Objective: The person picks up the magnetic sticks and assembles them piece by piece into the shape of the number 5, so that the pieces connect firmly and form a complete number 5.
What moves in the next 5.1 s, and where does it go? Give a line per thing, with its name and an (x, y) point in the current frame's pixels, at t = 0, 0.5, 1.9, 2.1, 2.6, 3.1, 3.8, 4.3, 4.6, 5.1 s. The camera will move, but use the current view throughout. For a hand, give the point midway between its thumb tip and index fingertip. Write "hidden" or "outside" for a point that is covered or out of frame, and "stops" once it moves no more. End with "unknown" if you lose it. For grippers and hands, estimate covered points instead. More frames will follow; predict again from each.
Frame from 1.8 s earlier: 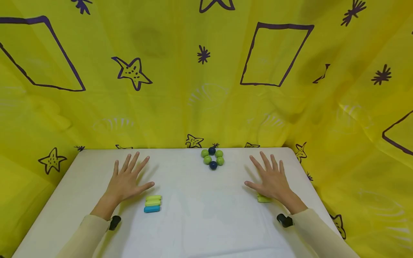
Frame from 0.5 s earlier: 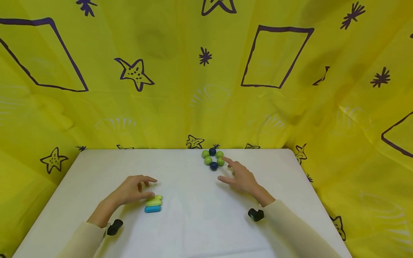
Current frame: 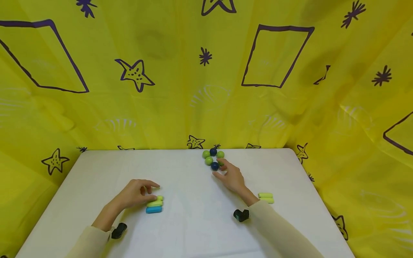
light green magnetic stick: (157, 199) (156, 195) (165, 187) (171, 185) (191, 185) (201, 187) (207, 185) (211, 186) stops
dark blue magnetic ball: (215, 166) (215, 167) (219, 175) (220, 177) (222, 182) (222, 185) stops
left hand: (160, 194) (160, 193) (170, 188) (176, 187) (196, 186) (205, 188) (212, 186) (215, 187) (215, 187) (214, 175)
right hand: (218, 167) (218, 168) (222, 176) (223, 179) (225, 183) (225, 186) stops

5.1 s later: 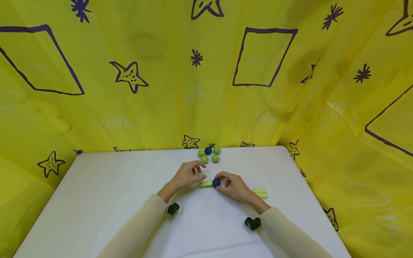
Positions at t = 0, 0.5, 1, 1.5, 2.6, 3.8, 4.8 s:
green magnetic ball: (204, 159) (204, 159) (204, 159) (205, 159) (199, 168) (192, 182) (196, 183)
left hand: (209, 173) (208, 160) (210, 159) (209, 160) (203, 168) (194, 182) (199, 183)

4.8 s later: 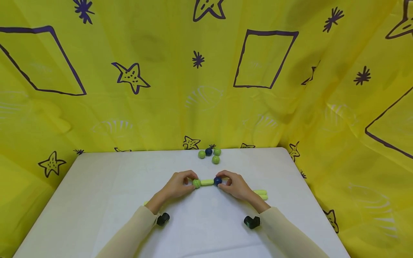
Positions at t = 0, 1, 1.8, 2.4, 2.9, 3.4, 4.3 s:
light green magnetic stick: (207, 183) (204, 180) (202, 171) stops
dark blue magnetic ball: (217, 181) (215, 178) (212, 169) stops
green magnetic ball: (197, 183) (194, 180) (192, 171) stops
left hand: (199, 184) (197, 181) (195, 172) (195, 170) (191, 170) (178, 176) (161, 193)
right hand: (220, 182) (217, 178) (214, 170) stops

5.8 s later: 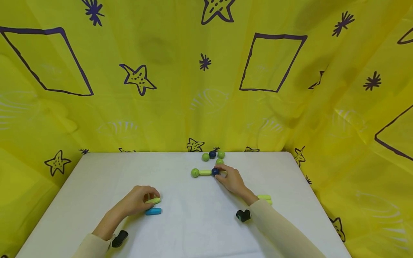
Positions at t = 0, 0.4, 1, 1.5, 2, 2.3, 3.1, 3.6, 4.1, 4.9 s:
light green magnetic stick: (154, 201) (157, 197) (171, 190) (181, 188) (187, 187) (191, 185) (194, 182) (195, 183) (196, 184) (198, 188)
left hand: (160, 202) (163, 198) (176, 191) (186, 188) (192, 186) (195, 184) (199, 181) (200, 181) (201, 183) (202, 188)

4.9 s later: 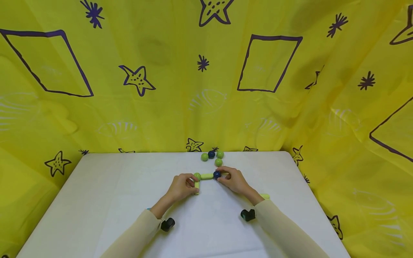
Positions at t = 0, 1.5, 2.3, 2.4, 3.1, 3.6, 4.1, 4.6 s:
left hand: (201, 187) (202, 177) (204, 158) (206, 158) (210, 156) stops

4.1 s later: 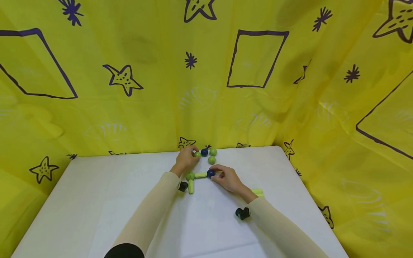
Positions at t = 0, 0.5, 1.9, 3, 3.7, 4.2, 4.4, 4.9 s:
green magnetic ball: (197, 155) (197, 154) (189, 168) (187, 191) stops
left hand: (202, 155) (201, 155) (194, 168) (192, 192) stops
right hand: (213, 174) (213, 174) (213, 172) (212, 170) (213, 168) (202, 172) (199, 177) (194, 183)

